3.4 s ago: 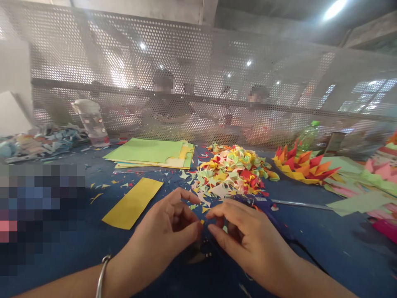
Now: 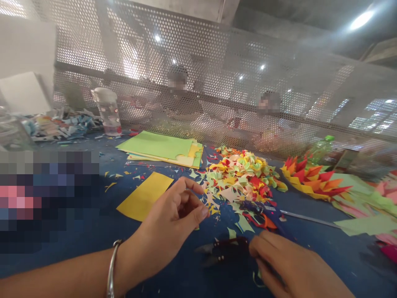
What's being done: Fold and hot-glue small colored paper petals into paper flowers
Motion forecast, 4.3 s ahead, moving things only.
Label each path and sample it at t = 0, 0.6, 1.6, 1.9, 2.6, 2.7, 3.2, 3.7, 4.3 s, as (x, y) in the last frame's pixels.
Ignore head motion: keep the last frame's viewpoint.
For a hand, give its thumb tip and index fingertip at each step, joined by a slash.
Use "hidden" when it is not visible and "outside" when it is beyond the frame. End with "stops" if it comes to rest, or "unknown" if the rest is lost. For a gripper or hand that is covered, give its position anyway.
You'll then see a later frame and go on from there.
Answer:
black thread snips: (226, 250) (232, 243) (226, 235) stops
tiny yellow paper strip: (210, 210) (211, 209) (209, 226) (208, 232) (208, 232) (208, 232) hidden hidden hidden
small green and yellow paper flower: hidden hidden hidden hidden (199, 214) (202, 215) (218, 229) (217, 233) (220, 226)
left hand: (208, 205)/(202, 196) (207, 205)/(202, 196) (207, 236)/(205, 238) (204, 223)/(208, 225) (196, 209)/(204, 210) (199, 213)/(203, 214) (230, 229)/(222, 225) (220, 237)/(218, 233) (228, 227)/(217, 225)

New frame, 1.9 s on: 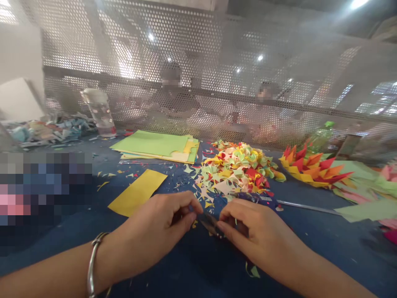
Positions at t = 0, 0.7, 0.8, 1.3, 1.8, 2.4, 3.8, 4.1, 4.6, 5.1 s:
small green and yellow paper flower: hidden (188, 207) (191, 209) (205, 221) (204, 225) (206, 217) (216, 228) (217, 231) (211, 230) (209, 230)
left hand: (192, 216)/(197, 218) (185, 203)/(193, 203) (188, 206)/(192, 207) (215, 219)/(209, 216) (206, 228)/(206, 225) (212, 217)/(203, 217) (214, 237)/(213, 233) (213, 232)/(218, 234) (203, 230)/(210, 235) (201, 231)/(205, 233)
right hand: (222, 224)/(225, 232) (220, 225)/(225, 235) (221, 224)/(224, 234) (211, 232)/(213, 229) (213, 233)/(214, 238) (214, 230)/(214, 235) (226, 230)/(222, 238) (228, 230)/(223, 240) (224, 232)/(218, 239) (221, 233)/(214, 241)

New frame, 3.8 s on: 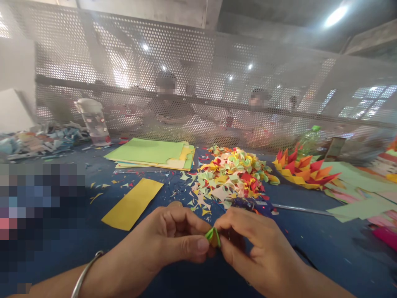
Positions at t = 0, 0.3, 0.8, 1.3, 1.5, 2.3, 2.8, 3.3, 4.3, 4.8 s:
small green and yellow paper flower: (213, 237) (214, 240) (208, 240) (206, 239) (204, 238) (199, 281) (202, 272) (208, 249) stops
left hand: (211, 247)/(210, 243) (210, 241)/(215, 243) (200, 240)/(207, 245) (198, 241)/(203, 243) (200, 234)/(202, 235) (197, 270)/(206, 246) (204, 248)/(209, 227) (186, 243)/(199, 252) (191, 250)/(195, 253) (196, 250)/(195, 253)
right hand: (223, 239)/(219, 247) (225, 239)/(220, 249) (221, 241)/(215, 248) (218, 241)/(211, 250) (217, 243)/(210, 249) (215, 271)/(197, 277) (219, 267)/(202, 275) (219, 250)/(210, 252) (217, 253)/(206, 254) (215, 253)/(206, 254)

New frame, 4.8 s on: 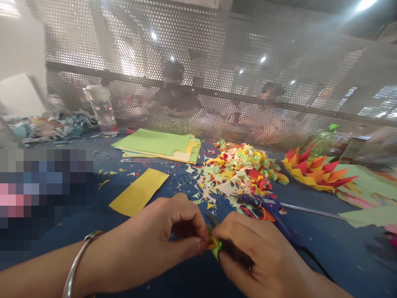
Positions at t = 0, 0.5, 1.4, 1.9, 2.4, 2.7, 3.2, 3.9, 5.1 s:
small green and yellow paper flower: (214, 245) (215, 245) (214, 245) (214, 243) (214, 246) (214, 249) (213, 267) (211, 254) (198, 199)
left hand: (203, 243)/(201, 245) (208, 244)/(206, 246) (203, 249)/(200, 246) (196, 245)/(202, 250) (195, 246)/(200, 255) (196, 250)/(198, 259) (185, 272)/(196, 277) (191, 248)/(196, 264) (191, 198)/(190, 202)
right hand: (222, 247)/(213, 248) (225, 248)/(216, 252) (223, 248)/(208, 242) (222, 244)/(212, 247) (224, 244)/(212, 251) (222, 248)/(211, 254) (220, 250)/(216, 269) (218, 242)/(218, 264) (274, 213)/(282, 221)

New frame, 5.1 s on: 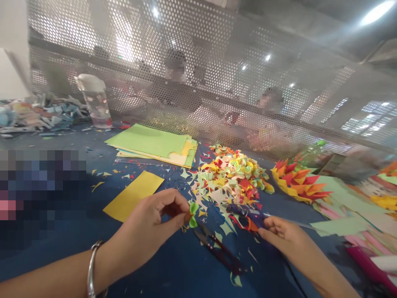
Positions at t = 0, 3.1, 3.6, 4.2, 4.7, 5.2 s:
small green and yellow paper flower: (192, 215) (198, 226) (198, 227) (192, 211) (193, 220) (188, 209)
blue hot glue gun with orange trigger: (254, 217) hidden hidden (249, 219) (247, 226) (238, 237)
left hand: (186, 214)/(185, 218) (188, 227)/(190, 231) (186, 228)/(190, 232) (194, 212)/(185, 211) (191, 220)/(185, 222) (187, 211)/(181, 211)

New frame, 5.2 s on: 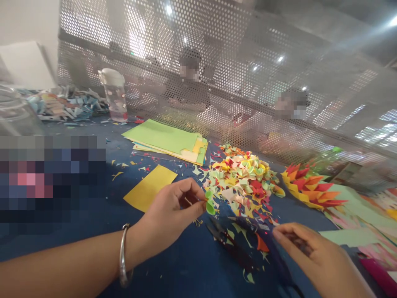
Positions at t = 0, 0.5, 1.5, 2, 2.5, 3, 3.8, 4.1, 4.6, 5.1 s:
tiny yellow paper strip: hidden (195, 221) (195, 221) (195, 221) (195, 222) (192, 221) (221, 210) (221, 212) (223, 211) (221, 213)
small green and yellow paper flower: (209, 203) (206, 199) (206, 197) (207, 198) (206, 197) (206, 197) (208, 205) (211, 209) (212, 214) (213, 215)
left hand: (208, 204)/(201, 204) (200, 202)/(199, 201) (201, 200)/(199, 199) (200, 201)/(201, 201) (201, 200)/(200, 201) (201, 199)/(200, 200) (203, 205)/(202, 208) (204, 211)/(204, 213) (207, 215)/(205, 217) (206, 217)/(205, 219)
right hand: (268, 236)/(271, 241) (208, 225)/(203, 225) (204, 223)/(197, 223) (203, 221)/(196, 222) (203, 221)/(197, 224) (200, 227)/(195, 230) (231, 218)/(226, 220) (230, 218)/(225, 217) (232, 216)/(227, 217) (228, 220)/(224, 220)

